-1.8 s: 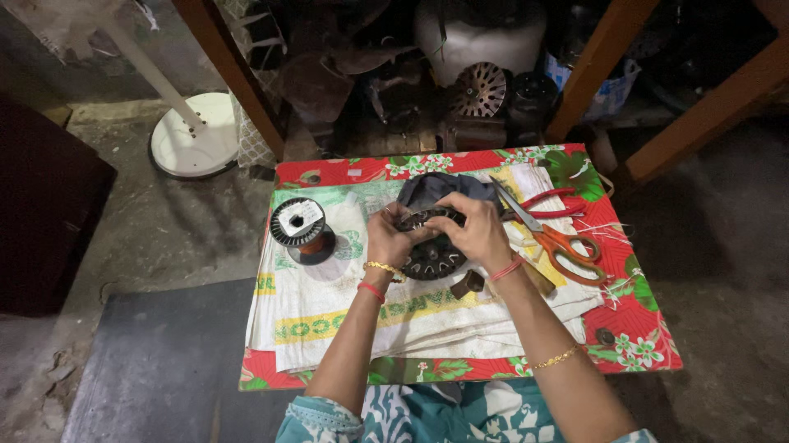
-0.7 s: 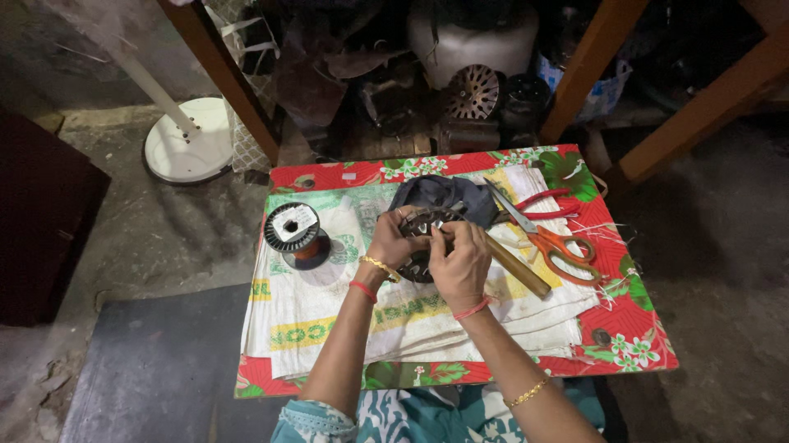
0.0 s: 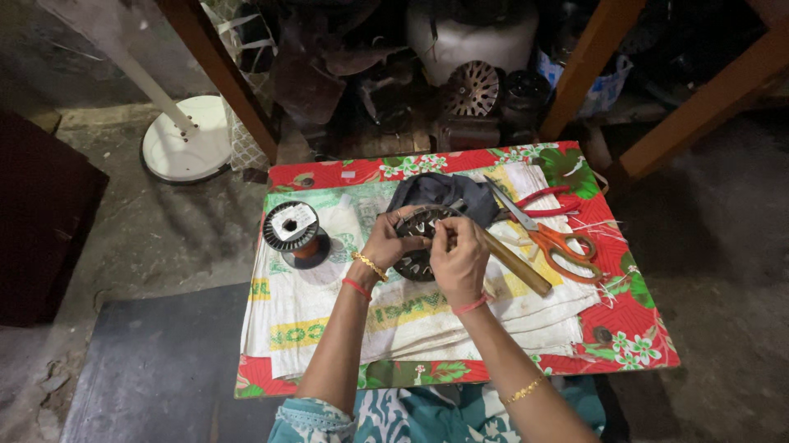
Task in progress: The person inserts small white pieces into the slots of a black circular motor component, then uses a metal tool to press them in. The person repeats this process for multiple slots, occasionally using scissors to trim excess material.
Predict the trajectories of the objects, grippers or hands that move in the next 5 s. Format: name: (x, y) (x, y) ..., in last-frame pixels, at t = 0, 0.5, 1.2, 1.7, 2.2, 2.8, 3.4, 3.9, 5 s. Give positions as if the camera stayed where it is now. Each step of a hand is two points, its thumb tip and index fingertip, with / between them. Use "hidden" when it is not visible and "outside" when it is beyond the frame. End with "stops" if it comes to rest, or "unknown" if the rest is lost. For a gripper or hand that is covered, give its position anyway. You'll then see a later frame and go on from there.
left hand: (427, 245)/(430, 216) (427, 244)/(429, 226) (428, 243)/(430, 219) (410, 216)/(420, 214) (416, 217)/(423, 213) (420, 216)/(427, 215) (424, 215)/(433, 215) (428, 211)/(435, 214) (424, 216)/(434, 214)
right hand: (437, 225)/(445, 226) (433, 228)/(440, 227) (441, 221)/(447, 225) (433, 222)/(440, 226) (429, 221)/(435, 225) (433, 222)/(438, 223) (439, 221)/(444, 221) (436, 223)/(446, 221) (424, 232)/(456, 196)

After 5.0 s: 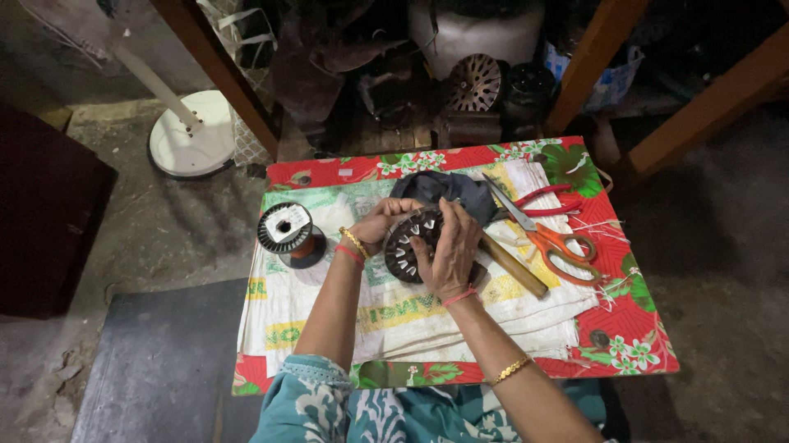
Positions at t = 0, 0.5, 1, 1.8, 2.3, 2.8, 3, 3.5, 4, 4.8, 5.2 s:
small white insulation piece: hidden hidden hidden hidden hidden hidden hidden hidden hidden (420, 201) (409, 235)
left hand: (416, 218)/(427, 216) (417, 216)/(424, 216) (422, 220)/(423, 219) (421, 218)/(425, 220) (425, 216)/(428, 218) (425, 215)/(431, 212) (425, 217)/(433, 214) (426, 215)/(430, 217) (426, 217)/(429, 217) (413, 191)/(416, 202) (391, 229)/(402, 246)
right hand: (414, 236)/(446, 199) (426, 232)/(449, 216) (427, 231)/(445, 219) (429, 229)/(442, 219) (432, 228)/(439, 221) (438, 225)/(444, 217) (440, 224)/(447, 217) (436, 226)/(459, 207) (437, 224)/(456, 209) (446, 225)/(453, 210) (455, 228)/(460, 215)

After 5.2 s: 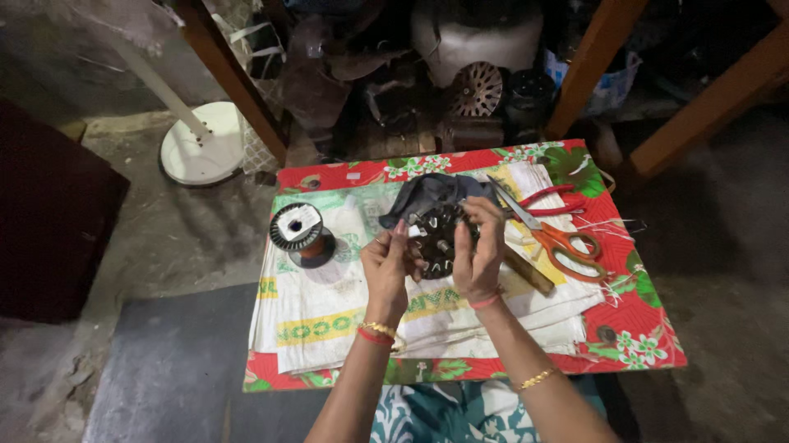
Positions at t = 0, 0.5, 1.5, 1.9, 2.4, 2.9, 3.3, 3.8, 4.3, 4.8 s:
small white insulation piece: (415, 231) (448, 275) (444, 283) stops
left hand: (398, 225)/(408, 242) (442, 276)/(444, 284) (443, 292)/(443, 287) (443, 291)/(446, 291) (448, 289)/(447, 293) (438, 283)/(442, 283) (445, 285)/(446, 285) (454, 289)/(447, 283) stops
right hand: (462, 224)/(467, 211) (452, 282)/(450, 280) (448, 286)/(451, 285) (449, 288)/(453, 287) (448, 280)/(455, 284) (446, 285)/(450, 282) stops

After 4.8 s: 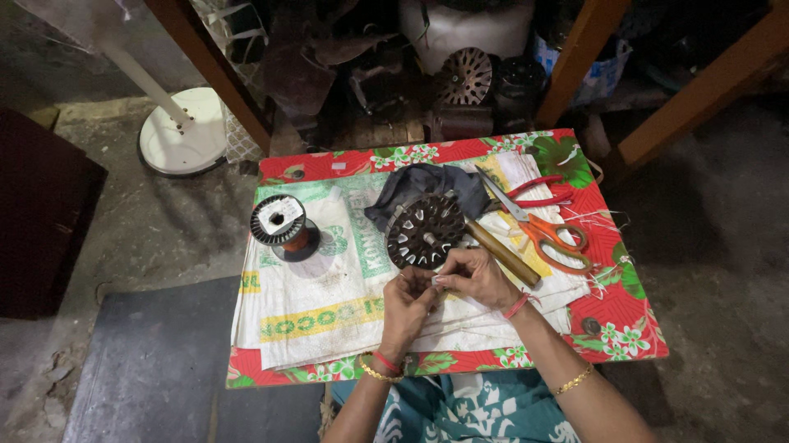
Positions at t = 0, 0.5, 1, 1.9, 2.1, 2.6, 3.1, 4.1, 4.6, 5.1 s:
left hand: (439, 286)/(437, 280) (434, 282)/(438, 276) (432, 278)/(436, 278) (431, 274)/(429, 277) (436, 281)/(432, 277) (431, 279)/(431, 281) (433, 284)/(436, 284) (429, 276)/(434, 275) stops

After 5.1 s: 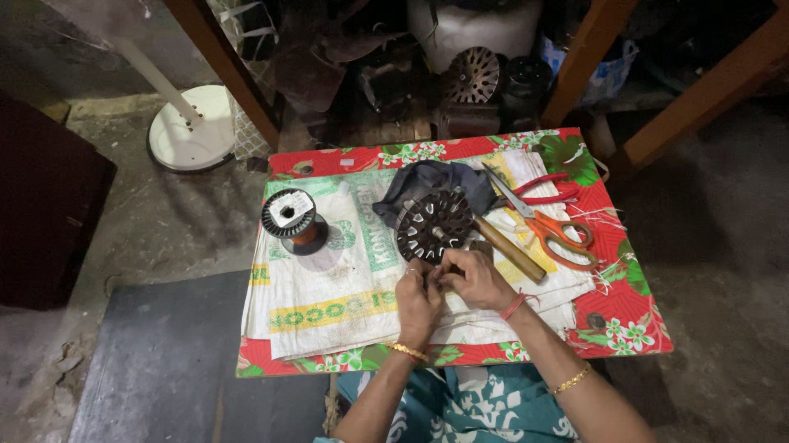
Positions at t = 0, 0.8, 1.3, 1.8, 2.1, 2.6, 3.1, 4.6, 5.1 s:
black circular slotted motor stator: (434, 228) (428, 228) (375, 216) stops
orange-handled scissors: (540, 223) (540, 223) (540, 223) (536, 217) (547, 214) (533, 264) (535, 275) (521, 264) (521, 264)
left hand: (434, 270)/(431, 275) (445, 277)/(438, 279) (449, 283)/(445, 282) (446, 265)/(442, 257) (440, 294)/(449, 274) (437, 294)/(448, 265) (439, 292)/(445, 268) (441, 297)/(440, 280) (442, 297)/(439, 285)
right hand: (446, 276)/(447, 273) (426, 203)/(430, 205) (375, 188)/(376, 189) (501, 186)/(509, 180) (507, 188)/(513, 184) (478, 254)/(474, 250) (485, 274)/(469, 264) (465, 267)/(465, 267) (459, 258)/(462, 260)

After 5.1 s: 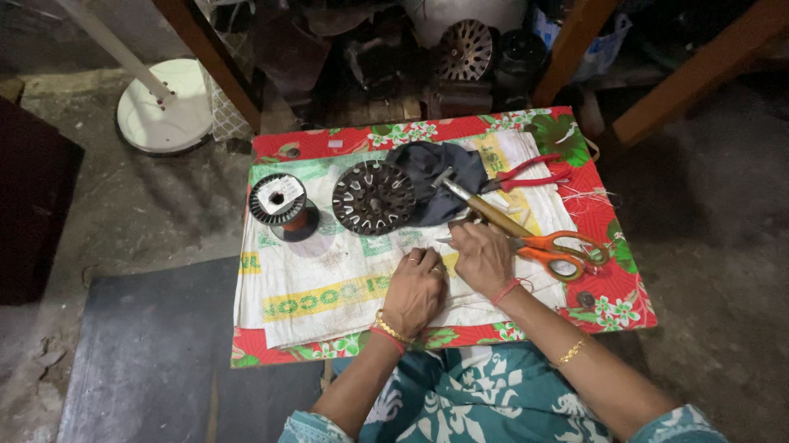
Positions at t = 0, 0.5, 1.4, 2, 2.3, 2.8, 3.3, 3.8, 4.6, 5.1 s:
orange-handled scissors: (523, 247) (531, 252) (529, 249) (530, 243) (526, 249) (525, 252) (525, 251) (525, 253) (518, 235) (517, 229)
left hand: (440, 281)/(438, 269) (441, 277)/(439, 255) (440, 269)/(439, 260) (436, 257)/(428, 231) (437, 255)/(428, 228) (433, 262)/(431, 215) (432, 263)/(428, 214) (440, 259)/(426, 200) (429, 252)/(427, 205) (425, 254)/(425, 215)

